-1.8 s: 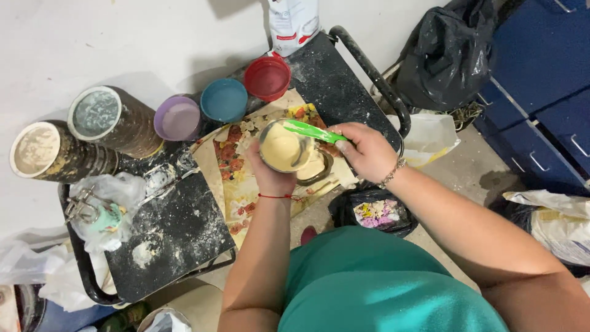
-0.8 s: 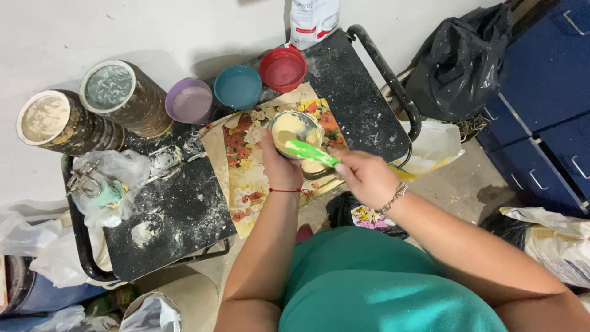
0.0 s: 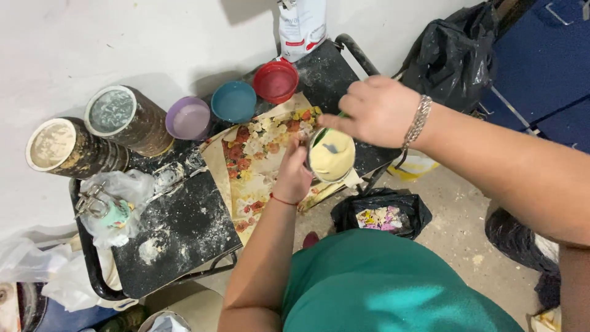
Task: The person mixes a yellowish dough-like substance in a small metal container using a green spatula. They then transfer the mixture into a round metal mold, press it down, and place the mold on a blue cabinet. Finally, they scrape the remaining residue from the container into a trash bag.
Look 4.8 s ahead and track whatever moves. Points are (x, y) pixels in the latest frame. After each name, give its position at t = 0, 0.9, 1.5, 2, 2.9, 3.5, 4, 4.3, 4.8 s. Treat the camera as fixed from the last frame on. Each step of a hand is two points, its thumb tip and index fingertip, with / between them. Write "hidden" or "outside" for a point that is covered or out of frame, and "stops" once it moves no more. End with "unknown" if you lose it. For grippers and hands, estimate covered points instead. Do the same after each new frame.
small gray mixing cup: (331, 153) (300, 140) (260, 161) (296, 156) (303, 158) (307, 155) (309, 149) (313, 151) (312, 158)
green spatula: (324, 132) (313, 162) (326, 159) (309, 155) (309, 176) (310, 173) (315, 165) (316, 154) (330, 155)
left hand: (310, 149)/(311, 139) (269, 148)/(273, 132) (229, 168)/(233, 153) (268, 150)/(279, 141) (272, 159)/(282, 139) (287, 152)/(284, 143) (291, 145)/(287, 135) (292, 145)/(289, 133) (292, 154)/(290, 139)
right hand: (341, 124)/(331, 116) (335, 176)/(327, 171) (345, 162)/(341, 154) (331, 160)/(321, 152) (336, 188)/(326, 178) (340, 184)/(327, 174) (340, 180)/(331, 168) (342, 169)/(336, 159) (343, 175)/(338, 160)

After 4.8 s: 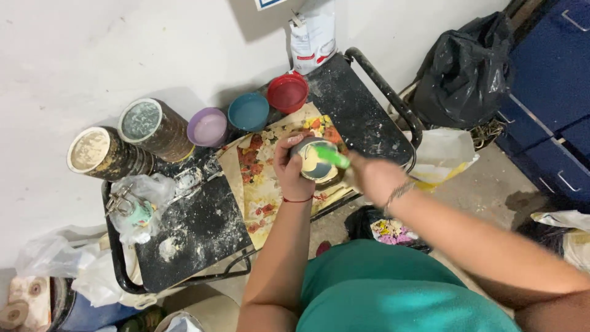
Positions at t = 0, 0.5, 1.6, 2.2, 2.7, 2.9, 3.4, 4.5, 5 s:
small gray mixing cup: (317, 160) (287, 156) (308, 164) (283, 164) (289, 213) (257, 230) (196, 211) stops
green spatula: (336, 158) (320, 167) (335, 152) (325, 164) (295, 213) (285, 219) (223, 185) (191, 205) (191, 205)
left hand: (298, 155)/(297, 142) (262, 149)/(268, 145) (313, 160)/(297, 149) (271, 163)/(262, 157) (261, 217)/(268, 205) (230, 237)/(242, 220) (180, 224)/(180, 213) (297, 199)/(293, 188) (311, 182)/(303, 182)
right hand: (348, 176)/(344, 163) (341, 175)/(334, 181) (356, 162)/(347, 146) (351, 175)/(342, 165) (323, 206)/(309, 204) (317, 209)/(297, 207) (227, 197)/(229, 195) (359, 161)/(375, 163) (342, 169)/(346, 165)

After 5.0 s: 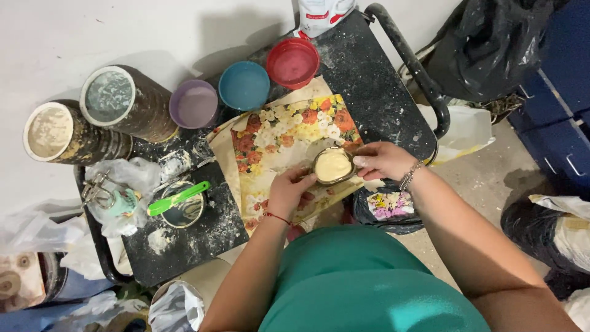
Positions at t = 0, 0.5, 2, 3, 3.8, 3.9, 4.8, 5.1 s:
round dark mold: (333, 166) (321, 162) (311, 162) stops
left hand: (318, 176)/(308, 172) (301, 167)/(295, 166) (296, 166)/(289, 168) (298, 167)/(292, 166) stops
right hand: (353, 161)/(356, 153) (344, 162)/(347, 158) (336, 162)/(339, 162) (337, 162)/(340, 160) stops

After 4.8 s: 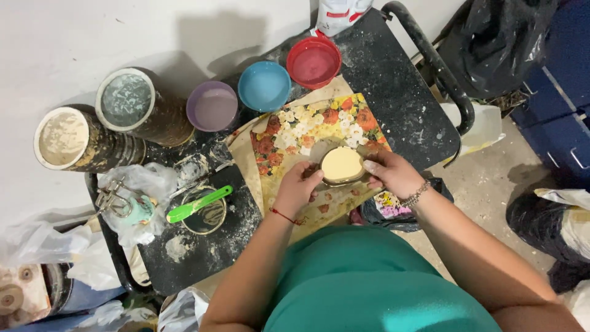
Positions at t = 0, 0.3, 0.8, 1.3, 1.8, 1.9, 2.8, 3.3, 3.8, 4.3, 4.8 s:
round dark mold: (342, 166) (342, 166) (343, 166) (341, 166) (312, 193) stops
left hand: (321, 171)/(311, 169) (324, 171)/(313, 168) (323, 171)/(315, 168) (320, 171)/(311, 166) (223, 221)/(213, 209) (207, 222)/(194, 214) (230, 216)/(195, 183) stops
right hand: (365, 164)/(365, 161) (364, 164)/(365, 160) (366, 164)/(366, 161) (363, 155)/(366, 155) (303, 154)/(323, 163) (291, 156)/(311, 168) (242, 220)/(218, 213) (315, 192)/(314, 185) (344, 210)/(348, 194) (248, 227)/(217, 211) (249, 238)/(220, 215)

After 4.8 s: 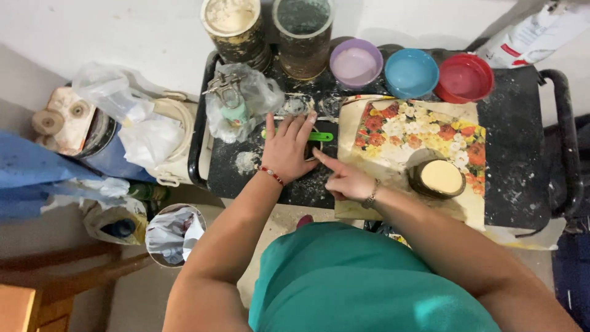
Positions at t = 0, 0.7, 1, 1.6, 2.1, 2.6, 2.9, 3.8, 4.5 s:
round dark mold: (439, 178) (450, 176) (448, 175) (449, 172) (452, 173) (447, 173) (447, 175) stops
left hand: (316, 160)/(314, 112) (416, 171)/(405, 163) (417, 173)/(405, 165) (416, 168)/(405, 163) (419, 170)/(406, 166) (417, 169)/(407, 166) (419, 170)/(407, 166) (421, 171)/(408, 168) (364, 156)/(361, 137)
right hand: (328, 186)/(312, 151) (465, 186)/(461, 181) (457, 183)/(454, 182) (459, 184)/(455, 184) (464, 184)/(460, 186) (461, 187)/(457, 185) (462, 187)/(458, 185) (462, 190)/(458, 188) (440, 154)/(446, 166)

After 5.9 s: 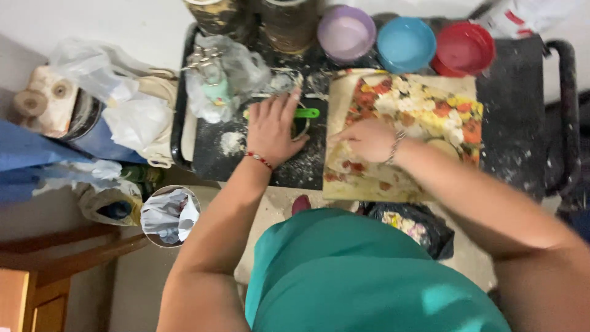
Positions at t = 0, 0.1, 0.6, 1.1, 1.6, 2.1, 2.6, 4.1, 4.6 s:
left hand: (303, 139)/(297, 89) (303, 139)/(298, 90) (306, 139)/(301, 88) (302, 140)/(298, 91) (305, 135)/(298, 91) (385, 151)/(381, 117) (415, 155)/(401, 149) (420, 155)/(403, 148) (422, 153)/(407, 148)
right hand: (350, 143)/(334, 140) (375, 149)/(363, 150) (437, 184)/(434, 182) (316, 150)/(291, 125) (323, 162)/(302, 134) (477, 162)/(477, 152) (451, 171)/(448, 169) (455, 170)/(451, 171) (459, 170)/(455, 167)

